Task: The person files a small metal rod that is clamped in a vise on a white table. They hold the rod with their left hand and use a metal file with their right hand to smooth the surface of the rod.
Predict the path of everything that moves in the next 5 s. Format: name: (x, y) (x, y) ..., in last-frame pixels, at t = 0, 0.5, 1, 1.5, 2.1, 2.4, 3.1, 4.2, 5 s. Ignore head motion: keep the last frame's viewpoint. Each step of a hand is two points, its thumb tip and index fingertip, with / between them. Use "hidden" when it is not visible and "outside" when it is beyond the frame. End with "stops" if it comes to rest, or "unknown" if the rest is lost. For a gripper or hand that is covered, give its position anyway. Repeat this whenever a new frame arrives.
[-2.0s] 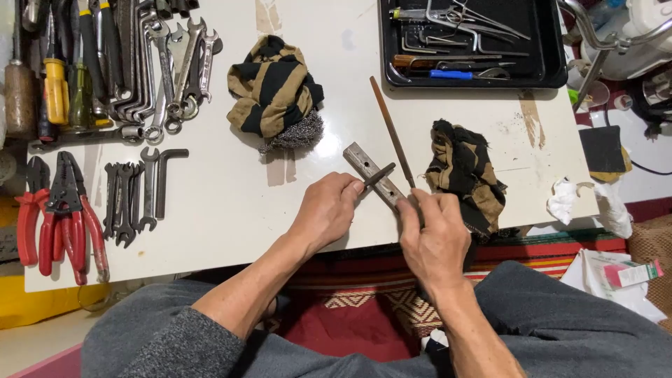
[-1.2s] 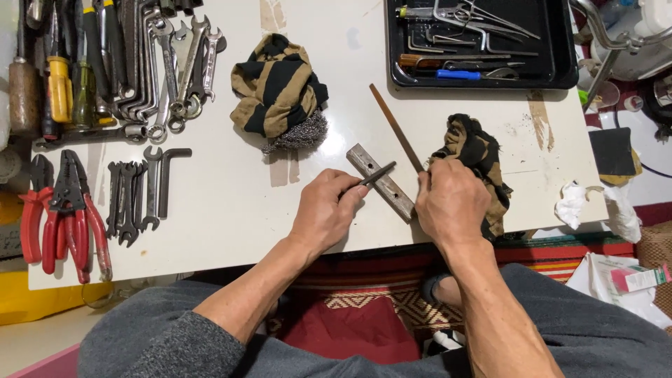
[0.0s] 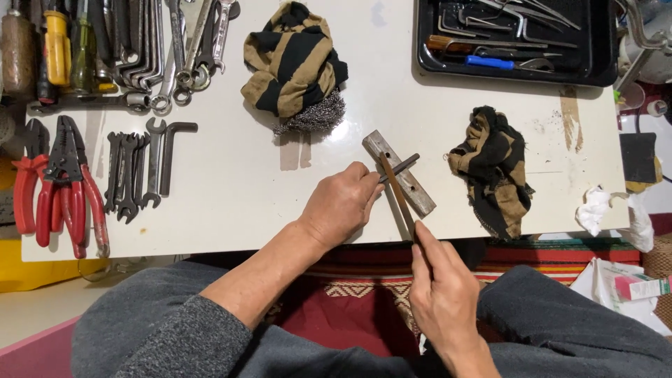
long rusty metal file: (407, 216) (411, 205) (406, 213) (406, 223) (416, 204) (409, 225) (415, 227) (418, 202) (423, 199)
right hand: (418, 252)/(417, 225) (420, 236)/(420, 210) (414, 246)/(417, 217) (414, 255)/(415, 228) (425, 233)/(427, 209) (418, 261)/(419, 234) (422, 265)/(423, 236) (423, 235)/(428, 208) (429, 230)/(432, 205)

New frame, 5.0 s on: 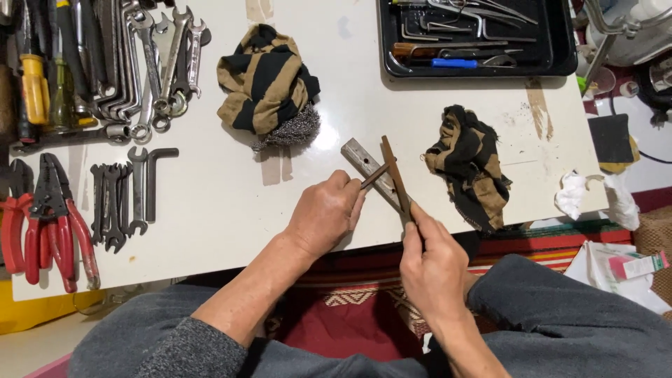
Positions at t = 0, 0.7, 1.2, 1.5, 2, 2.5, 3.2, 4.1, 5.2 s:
long rusty metal file: (403, 201) (402, 209) (404, 198) (404, 209) (402, 206) (400, 217) (405, 204) (400, 217) (405, 202)
right hand: (412, 230)/(413, 206) (410, 237)/(413, 215) (410, 226)/(414, 203) (412, 239)/(416, 216) (406, 235)/(409, 212) (408, 249)/(411, 226) (410, 230)/(414, 209) (406, 248)/(411, 225) (412, 223)/(411, 204)

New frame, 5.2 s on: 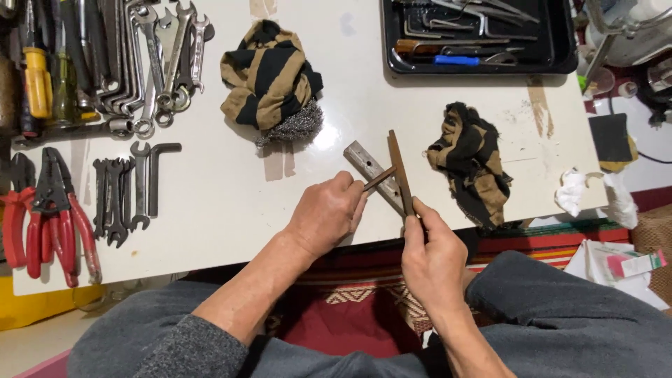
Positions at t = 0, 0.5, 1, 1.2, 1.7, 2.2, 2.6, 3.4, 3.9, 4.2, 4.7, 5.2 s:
long rusty metal file: (406, 196) (397, 219) (404, 209) (401, 209) (391, 224) (392, 202) (401, 193) (384, 201) (384, 200) (379, 216) (380, 215) (389, 194)
right hand: (413, 218)/(412, 199) (404, 253)/(407, 228) (411, 240)/(414, 213) (407, 242)/(412, 213) (398, 262)/(401, 231) (399, 234)/(401, 207) (403, 228)/(409, 201) (393, 233)/(395, 207) (395, 234)/(394, 205) (389, 253)/(392, 221) (388, 251)/(390, 221) (395, 227)/(398, 199)

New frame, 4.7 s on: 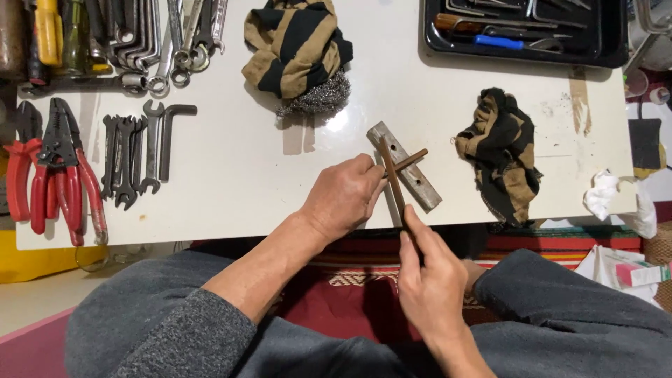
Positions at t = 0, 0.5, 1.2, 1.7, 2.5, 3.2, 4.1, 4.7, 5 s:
long rusty metal file: (400, 204) (412, 182) (420, 206) (418, 196) (428, 194) (454, 192) (453, 192) (424, 185) (443, 191)
right hand: (406, 241)/(410, 211) (415, 218)/(421, 189) (429, 242)/(430, 212) (427, 218)/(422, 196) (439, 216)/(434, 192) (474, 214)/(463, 191) (468, 212)/(459, 187) (439, 207)/(428, 184) (455, 210)/(449, 186)

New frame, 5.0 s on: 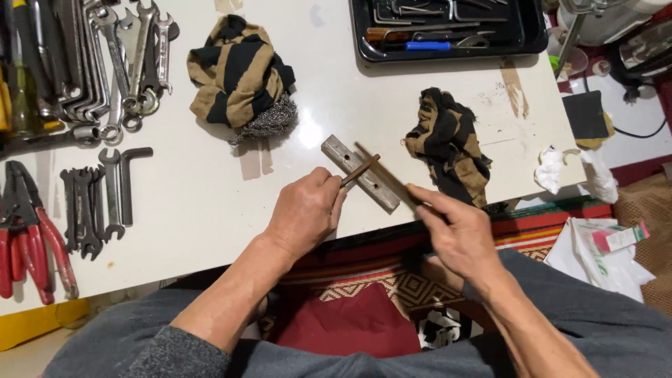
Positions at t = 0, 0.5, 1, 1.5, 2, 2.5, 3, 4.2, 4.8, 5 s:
long rusty metal file: (404, 193) (404, 189) (414, 200) (398, 191) (409, 220) (402, 171) (397, 206) (386, 186) (388, 208) (389, 190)
flat metal bar with two holes: (360, 174) (360, 174) (360, 174) (360, 174) (360, 174) (366, 169) (371, 163) stops
right hand: (418, 210)/(409, 188) (422, 206)/(410, 184) (430, 219)/(421, 194) (410, 211)/(402, 186) (407, 258)/(425, 228) (385, 197)/(404, 185) (405, 233)/(400, 208) (396, 211)/(388, 186) (399, 241)/(398, 209) (403, 219)/(398, 190)

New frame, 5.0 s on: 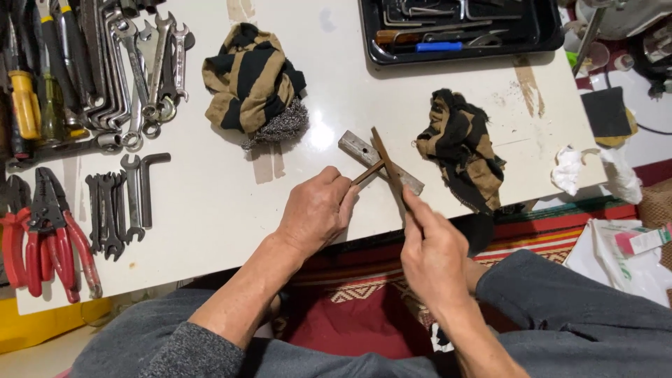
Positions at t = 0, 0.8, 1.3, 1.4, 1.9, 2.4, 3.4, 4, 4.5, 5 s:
long rusty metal file: (399, 192) (394, 194) (391, 210) (393, 210) (395, 193) (396, 190) (387, 211) (387, 195) (391, 199) (389, 214)
right hand: (413, 221)/(408, 192) (403, 220)/(397, 192) (402, 245)/(401, 214) (404, 243)/(402, 213) (410, 222)/(406, 193) (406, 216)/(398, 190) (401, 249)/(396, 214) (402, 225)/(398, 197) (405, 232)/(402, 201) (401, 249)/(400, 218)

